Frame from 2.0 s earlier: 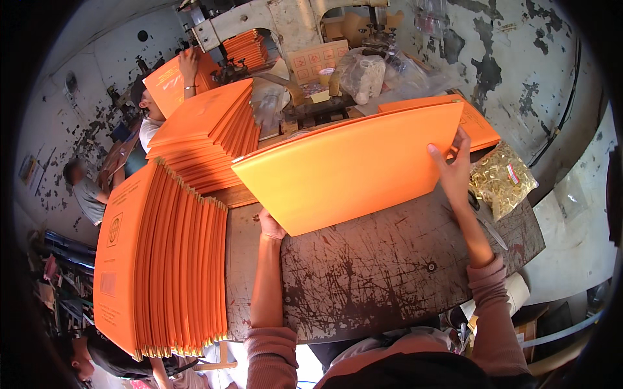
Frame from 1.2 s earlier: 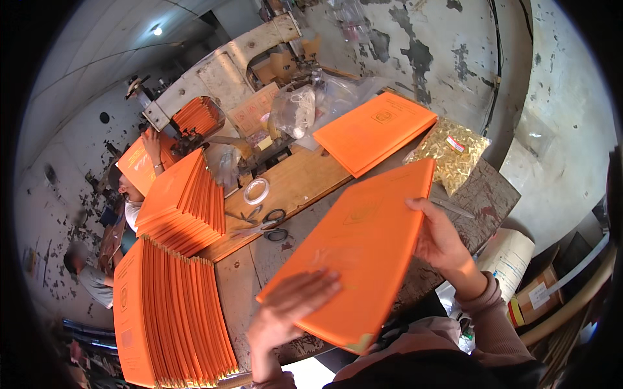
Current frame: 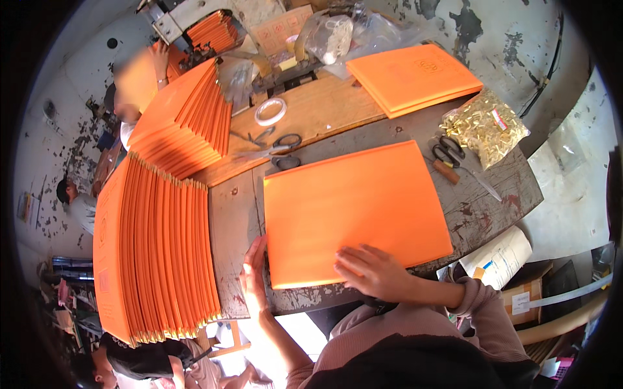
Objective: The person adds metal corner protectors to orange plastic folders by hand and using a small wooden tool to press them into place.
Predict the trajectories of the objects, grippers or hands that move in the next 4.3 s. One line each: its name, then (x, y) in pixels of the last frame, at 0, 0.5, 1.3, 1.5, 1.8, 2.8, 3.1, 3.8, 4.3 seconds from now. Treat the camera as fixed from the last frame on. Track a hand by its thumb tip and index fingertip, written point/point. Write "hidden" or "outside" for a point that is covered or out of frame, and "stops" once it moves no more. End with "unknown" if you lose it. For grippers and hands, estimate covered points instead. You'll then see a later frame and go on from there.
orange plastic folder: (354, 214) (348, 217) (341, 162) (353, 155) (383, 133) (387, 118) (400, 114) (408, 104) (410, 104)
left hand: (243, 264)/(256, 239) (230, 268)/(239, 245) (224, 252)/(225, 238) (294, 160)/(269, 122) (381, 74)/(380, 49) (402, 50)/(392, 45) (410, 57)/(399, 50) (414, 50)/(407, 45) (413, 51)/(405, 46)
right hand: (349, 283)/(341, 266) (359, 286)/(348, 257) (459, 72)/(459, 67) (440, 75)/(433, 64) (447, 90)/(438, 80) (448, 118)/(446, 117) (446, 66)/(443, 59) (431, 52)/(430, 44) (429, 52)/(425, 43)

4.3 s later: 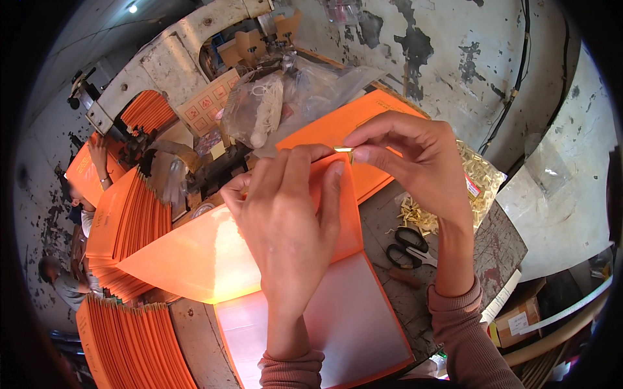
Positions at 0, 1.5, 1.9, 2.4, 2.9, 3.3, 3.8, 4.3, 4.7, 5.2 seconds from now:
orange plastic folder: (329, 265) (314, 279) (311, 274) (312, 276) (303, 281) (309, 270) (303, 279) (303, 278) (306, 269) (302, 291)
gold metal corner protector: (347, 152) (332, 141) (331, 138) (337, 148) (329, 142) (337, 144) (335, 144) (333, 144) (344, 145) (343, 156)
left hand: (332, 165)/(318, 160) (317, 156)/(312, 144) (314, 154)/(312, 146) (320, 160)/(314, 146) (319, 159)/(317, 145) (326, 157)/(322, 156) (321, 157)/(316, 147) (321, 159)/(317, 144) (325, 158)/(322, 152) (332, 173)/(326, 156)
right hand: (358, 156)/(351, 141) (351, 161)/(350, 145) (342, 167)/(350, 159) (345, 178)/(350, 147) (343, 184)/(343, 135) (357, 177)/(359, 157) (341, 175)/(345, 140) (336, 187)/(344, 137) (339, 182)/(349, 162) (362, 200)/(369, 161)

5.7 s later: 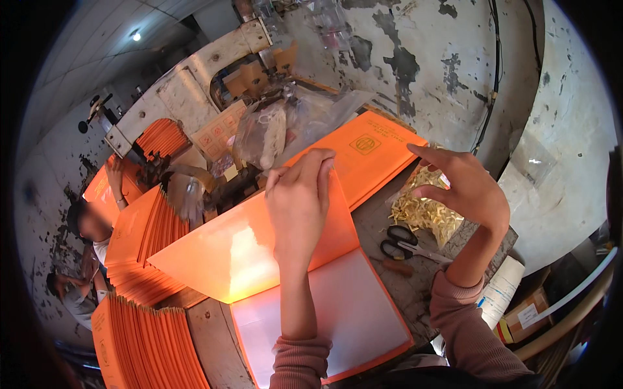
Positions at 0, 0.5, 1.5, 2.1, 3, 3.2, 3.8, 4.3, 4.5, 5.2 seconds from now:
orange plastic folder: (313, 270) (314, 272) (311, 272) (319, 266) (302, 281) (288, 289) (265, 300) (229, 305) (223, 307) (228, 304)
gold metal corner protector: (330, 164) (327, 163) (329, 166) (330, 173) (332, 154) (333, 152) hidden hidden hidden hidden
gold metal corner protector: hidden hidden hidden hidden hidden hidden hidden (164, 277) (161, 270) (148, 260)
left hand: (330, 162)/(331, 162) (325, 166)/(325, 161) (322, 176)/(318, 165) (331, 177)/(324, 171) (329, 168)/(320, 155) (248, 211)/(232, 197) (165, 274)/(159, 273) (170, 274)/(163, 265) (168, 274)/(161, 267) (147, 267)/(142, 256)
right hand: (415, 193)/(416, 147) (407, 199)/(406, 153) (343, 165)/(337, 153) (343, 172)/(343, 168) (395, 208)/(395, 206) (394, 205)/(393, 203) (187, 292)/(191, 286) (162, 270)/(163, 268) (166, 267)/(160, 263) (173, 263)/(170, 254)

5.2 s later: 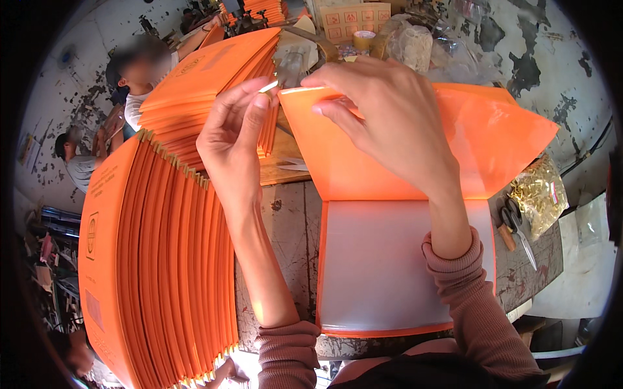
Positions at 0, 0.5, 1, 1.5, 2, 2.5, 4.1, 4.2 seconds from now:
orange plastic folder: (404, 199) (402, 200) (403, 198) (409, 204) (406, 198) (417, 204) (430, 206) (430, 208)
gold metal corner protector: (269, 87) (282, 88) (284, 91) (281, 94) (279, 92) hidden (278, 98) (278, 100)
left hand: (264, 97)/(259, 78) (273, 96)/(273, 81) (267, 97)/(274, 85) (292, 104)/(274, 88) (291, 105)/(281, 96) (273, 105)/(280, 102) (261, 99)/(272, 98) (261, 100)/(272, 99)
right hand: (328, 105)/(333, 90) (328, 101)/(323, 83) (322, 91)/(326, 84) (310, 107)/(300, 89) (308, 106)/(309, 97) (296, 110)/(301, 101) (343, 114)/(358, 103) (344, 114)/(358, 103)

